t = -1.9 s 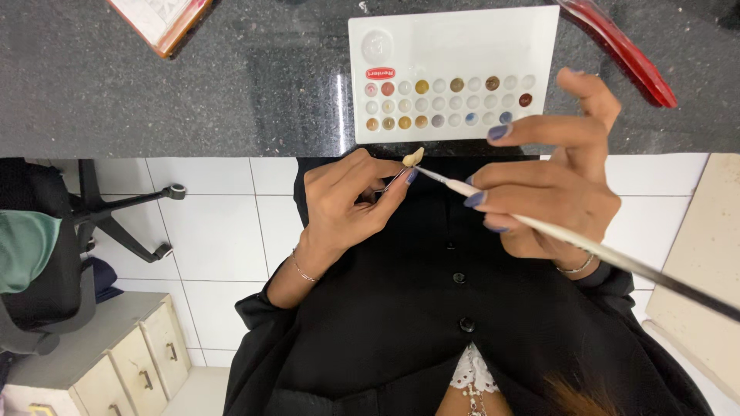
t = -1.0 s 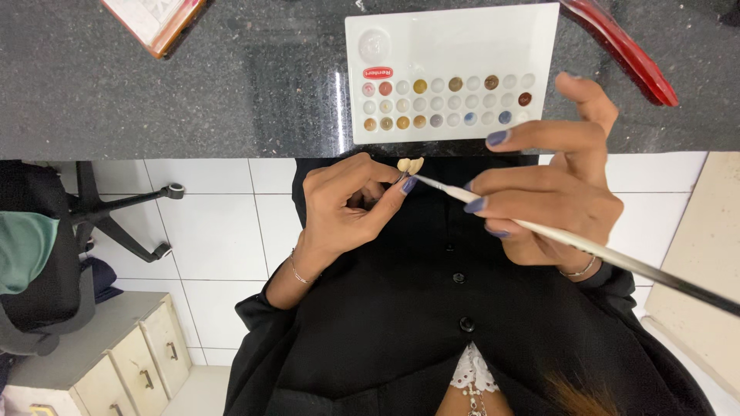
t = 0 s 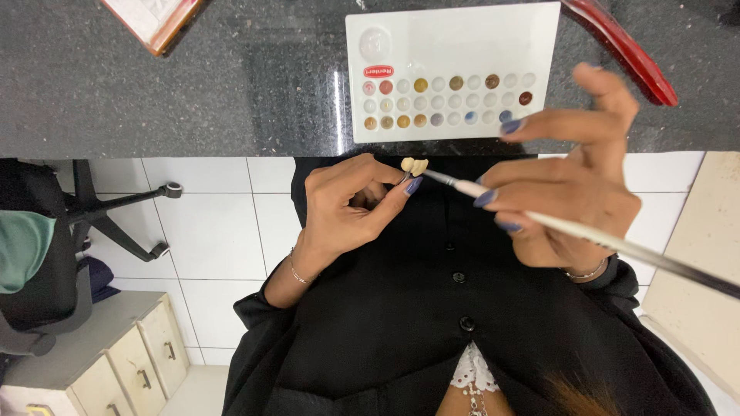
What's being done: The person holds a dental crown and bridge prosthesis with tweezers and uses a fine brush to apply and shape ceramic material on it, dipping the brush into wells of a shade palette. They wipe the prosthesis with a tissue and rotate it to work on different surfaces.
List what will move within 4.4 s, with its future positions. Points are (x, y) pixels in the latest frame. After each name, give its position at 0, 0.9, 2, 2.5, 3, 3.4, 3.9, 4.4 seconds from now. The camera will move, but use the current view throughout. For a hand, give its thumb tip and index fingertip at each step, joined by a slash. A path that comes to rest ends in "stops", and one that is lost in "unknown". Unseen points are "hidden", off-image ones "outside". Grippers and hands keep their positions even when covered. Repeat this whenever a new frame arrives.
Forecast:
fine white-handled brush: (582, 232) (576, 260) (582, 233) (582, 240) (572, 275) (556, 295) (554, 288) (576, 277)
right hand: (488, 221)/(483, 192) (482, 238)/(482, 208) (488, 213)/(485, 189) (488, 227)/(485, 203) (462, 246)/(468, 215) (453, 256)/(465, 224) (454, 255)/(463, 222) (470, 245)/(481, 210)

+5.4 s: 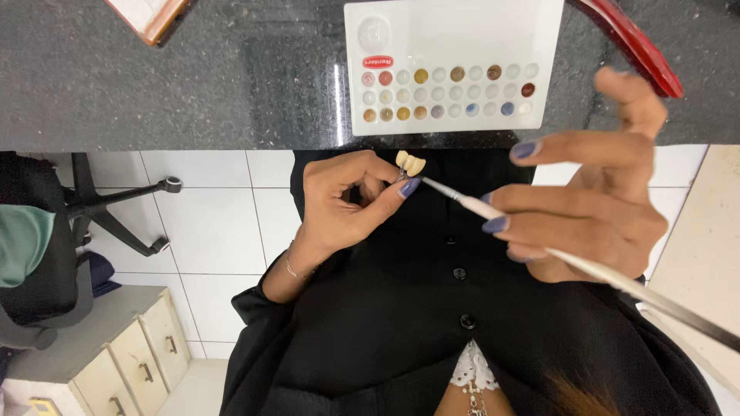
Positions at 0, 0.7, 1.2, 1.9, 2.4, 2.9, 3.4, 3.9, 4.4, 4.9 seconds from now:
fine white-handled brush: (578, 262) (648, 154) (573, 167) (559, 163) (568, 154) (543, 171) (536, 170) (540, 165) (538, 179) (591, 192)
curved metal tweezers: (390, 187) (377, 200) (345, 173) (342, 175) (366, 177) (330, 205) (330, 216) (358, 261) (332, 196) (370, 194)
ivory dental bridge prosthesis: (410, 163) (451, 215) (428, 222) (432, 221) (444, 187) (376, 199) (332, 145) (365, 165) (391, 124) (421, 127)
left hand: (405, 181)/(397, 185) (432, 227)/(431, 195) (398, 204)/(395, 190) (414, 208)/(388, 194) (409, 197)/(401, 170) (332, 209)/(363, 188) (348, 218)/(347, 200) (353, 252)/(379, 213) (368, 181)/(382, 169) (416, 174)/(405, 168)
right hand: (503, 253)/(499, 220) (627, 176)/(633, 146) (545, 174)/(544, 151) (533, 180)/(534, 159) (553, 166)/(547, 139) (477, 163)/(467, 147) (469, 161)/(462, 146) (469, 160)/(467, 143) (465, 169)/(470, 145) (544, 201)/(534, 167)

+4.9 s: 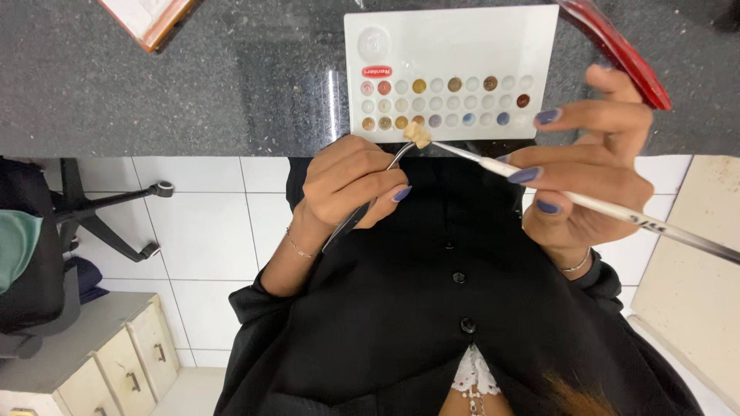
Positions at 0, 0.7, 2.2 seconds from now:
ivory dental bridge prosthesis: (417, 135) (422, 144) (423, 149)
right hand: (539, 210)/(528, 176) (529, 190)/(522, 165) (519, 214)/(520, 183)

